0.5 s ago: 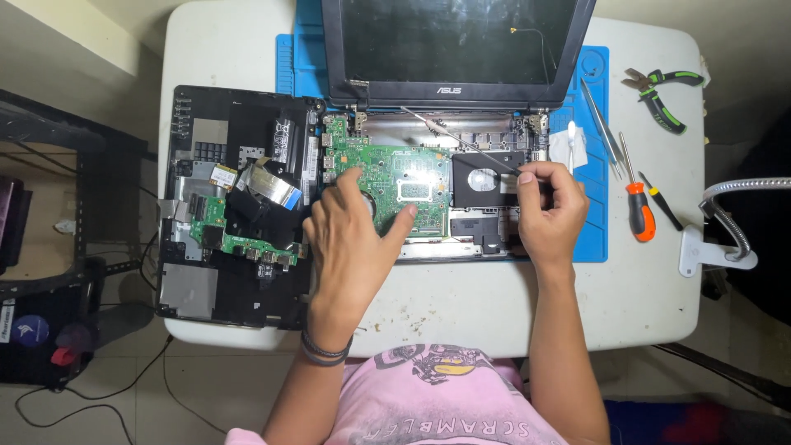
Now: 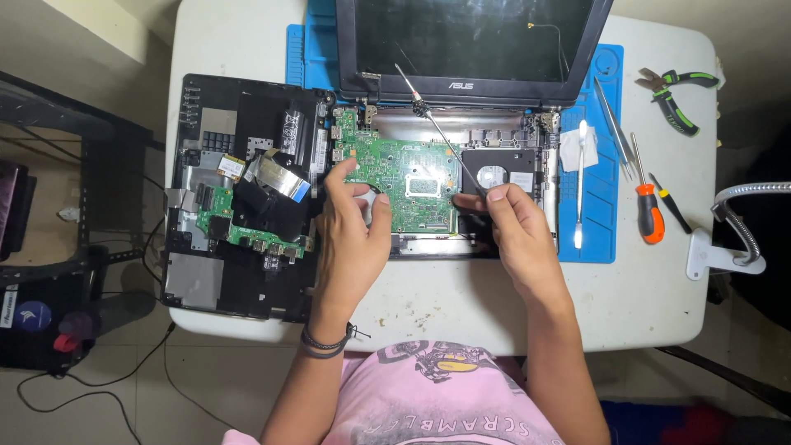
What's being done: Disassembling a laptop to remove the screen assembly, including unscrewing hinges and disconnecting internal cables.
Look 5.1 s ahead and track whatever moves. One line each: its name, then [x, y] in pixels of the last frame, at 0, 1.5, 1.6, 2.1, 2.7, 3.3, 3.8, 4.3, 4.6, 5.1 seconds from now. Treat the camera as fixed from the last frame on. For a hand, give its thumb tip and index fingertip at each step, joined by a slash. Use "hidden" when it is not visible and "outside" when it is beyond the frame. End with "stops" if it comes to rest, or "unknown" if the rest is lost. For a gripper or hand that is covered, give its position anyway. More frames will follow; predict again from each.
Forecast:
green laptop motherboard: [399, 180] [401, 179] [401, 180] [395, 178] [404, 177] [426, 181] [400, 188] [263, 203] [236, 208] [229, 211]
long black-handled screwdriver: [452, 150] [464, 145] [468, 144] [466, 145] [512, 130] [531, 126] [516, 105] [338, 101] [285, 99] [276, 112]
left hand: [380, 201]/[352, 164] [380, 213]/[369, 192] [379, 213]/[369, 194] [377, 214]/[369, 199] [384, 209]/[371, 195] [407, 213]/[394, 196] [386, 223]/[367, 213] [276, 252]/[250, 250] [264, 259]/[237, 244] [271, 273]/[248, 253]
right hand: [490, 189]/[473, 207] [500, 190]/[486, 206] [500, 189]/[487, 206] [499, 188]/[485, 208] [525, 186]/[504, 202] [502, 200]/[516, 192] [481, 188]/[496, 182] [347, 171]/[352, 166] [309, 155]/[314, 154] [299, 155]/[299, 155]

